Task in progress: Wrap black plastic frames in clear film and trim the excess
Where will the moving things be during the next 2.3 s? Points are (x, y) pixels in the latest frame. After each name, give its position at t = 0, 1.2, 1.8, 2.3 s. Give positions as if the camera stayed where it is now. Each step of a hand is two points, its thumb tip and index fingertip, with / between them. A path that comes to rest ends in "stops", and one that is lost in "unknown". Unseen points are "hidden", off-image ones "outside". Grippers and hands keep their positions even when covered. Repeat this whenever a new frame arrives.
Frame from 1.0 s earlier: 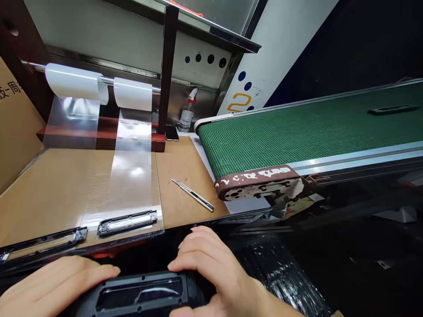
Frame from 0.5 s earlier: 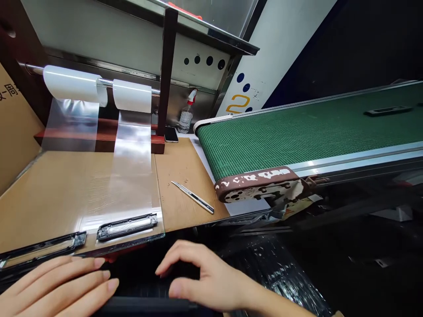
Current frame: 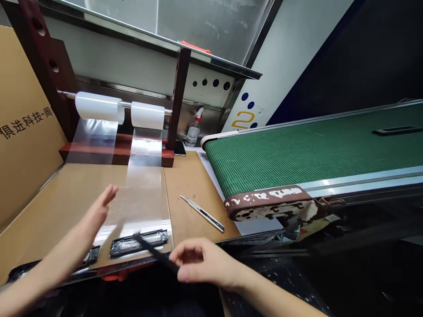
black plastic frame: (157, 254) (141, 224) stops
silver utility knife: (203, 214) (203, 214) (197, 207) (169, 225)
right hand: (175, 294)/(170, 269) (154, 229)/(151, 215) (192, 212)/(190, 203) (176, 221)/(166, 216)

